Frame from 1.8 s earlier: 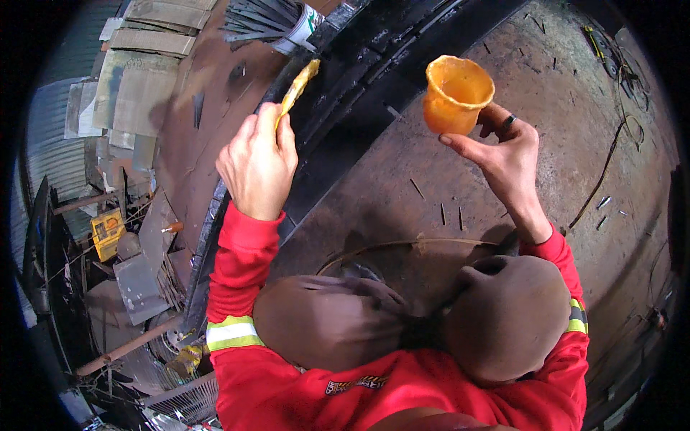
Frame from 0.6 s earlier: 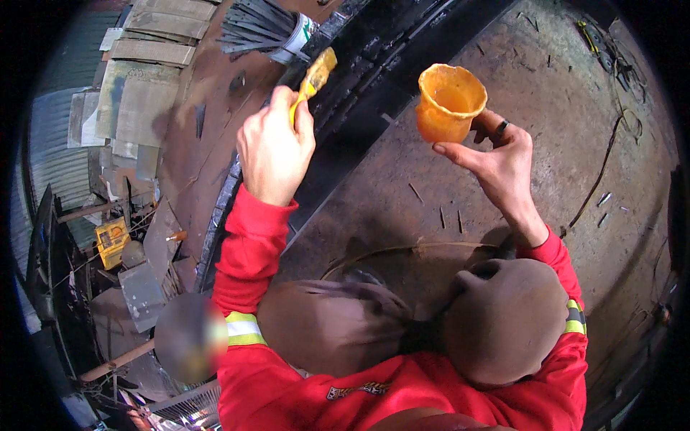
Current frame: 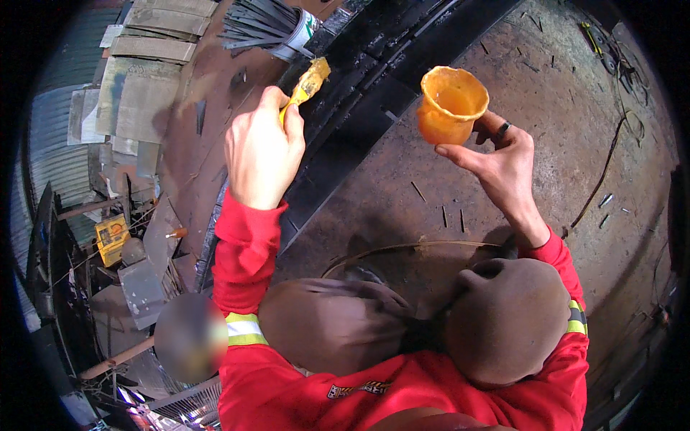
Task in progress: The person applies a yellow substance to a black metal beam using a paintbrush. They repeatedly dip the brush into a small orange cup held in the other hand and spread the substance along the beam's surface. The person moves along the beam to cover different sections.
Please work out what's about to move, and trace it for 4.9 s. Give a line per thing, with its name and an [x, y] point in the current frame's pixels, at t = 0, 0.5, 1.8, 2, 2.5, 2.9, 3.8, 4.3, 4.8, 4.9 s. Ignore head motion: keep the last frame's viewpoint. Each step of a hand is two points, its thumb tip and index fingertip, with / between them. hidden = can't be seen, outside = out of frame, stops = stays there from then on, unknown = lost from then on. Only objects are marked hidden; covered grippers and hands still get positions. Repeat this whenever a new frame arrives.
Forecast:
yellow paintbrush: [305, 86] [322, 90] [291, 112] [273, 151] [287, 115] [275, 144] [259, 157] [284, 133] [281, 139] [295, 117]
small orange cup: [451, 105] [450, 104] [449, 115] [457, 112] [457, 112] [459, 116] [465, 115] [466, 112] [468, 115] [473, 116]
left hand: [294, 108]/[284, 108] [303, 121]/[306, 110] [276, 143]/[282, 132] [257, 183]/[258, 174] [277, 138]/[274, 124] [263, 167]/[259, 161] [250, 179]/[245, 172] [269, 170]/[274, 151] [272, 170]/[273, 157] [284, 151]/[286, 136]
right hand: [443, 149]/[457, 107] [446, 148]/[459, 108] [441, 160]/[456, 119] [446, 159]/[462, 120] [447, 160]/[463, 119] [449, 162]/[464, 123] [453, 159]/[470, 120] [453, 157]/[470, 118] [454, 161]/[472, 121] [456, 162]/[474, 123]

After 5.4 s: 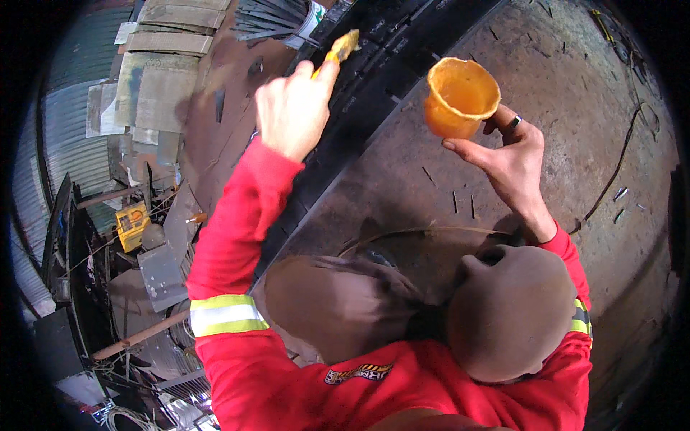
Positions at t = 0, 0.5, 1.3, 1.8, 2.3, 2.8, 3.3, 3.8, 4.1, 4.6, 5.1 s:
yellow paintbrush: [337, 53] [330, 66] [261, 203] [299, 139] [263, 194] [293, 142] [175, 165] [222, 170] [230, 174] [197, 162] [134, 157]
small orange cup: [460, 98] [455, 100] outside outside [372, 35] [368, 27] [317, 86] [303, 117] [300, 114] [293, 117] [298, 107]
left hand: [315, 89]/[322, 75] [315, 95]/[324, 83] [271, 223]/[268, 224] [311, 153]/[308, 159] [277, 204]/[276, 211] [299, 162]/[297, 170] [166, 212]/[149, 187] [215, 203]/[203, 190] [231, 213]/[218, 205] [207, 204]/[193, 206] [149, 217]/[138, 217]
right hand: [450, 145]/[465, 102] [450, 144]/[466, 103] [354, 24]/outside [354, 11]/outside [388, 75]/[390, 42] [381, 66]/[388, 26] [345, 114]/[325, 60] [335, 142]/[308, 91] [332, 140]/[314, 87] [322, 143]/[307, 88] [322, 135]/[315, 83]

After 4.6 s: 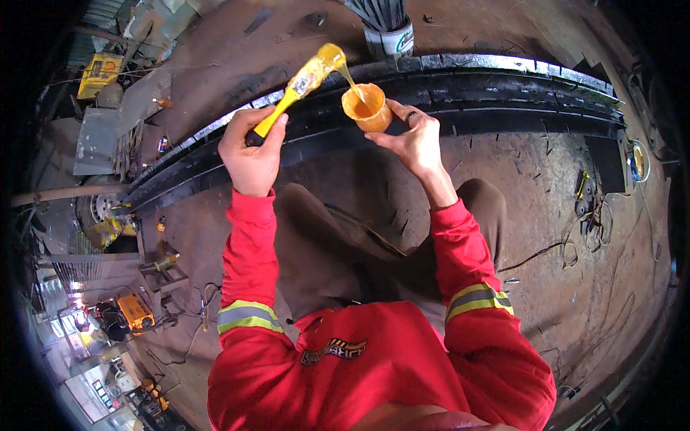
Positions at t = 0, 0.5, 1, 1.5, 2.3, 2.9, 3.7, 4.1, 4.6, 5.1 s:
yellow paintbrush: [301, 86] [286, 50] [343, 103] [299, 111] [329, 113] [288, 124] [290, 136] [295, 129] [365, 114] [309, 124]
small orange cup: [367, 108] [370, 102] [374, 99] [398, 91] [462, 77] [463, 76] [462, 74] [464, 74] [468, 73] [478, 74]
left hand: [281, 118]/[271, 111] [259, 99]/[244, 90] [326, 140]/[326, 136] [280, 143]/[301, 138] [331, 125]/[326, 127] [295, 142]/[293, 145] [286, 152]/[288, 153] [289, 134]/[294, 138] [357, 127]/[351, 124] [312, 135]/[306, 138]
right hand: [372, 136]/[388, 100] [371, 129]/[390, 97] [374, 126]/[395, 96] [391, 117]/[411, 94] [448, 96]/[470, 84] [446, 97]/[468, 84] [448, 94]/[468, 83] [449, 93]/[468, 82] [452, 94]/[471, 82] [463, 92]/[482, 83]

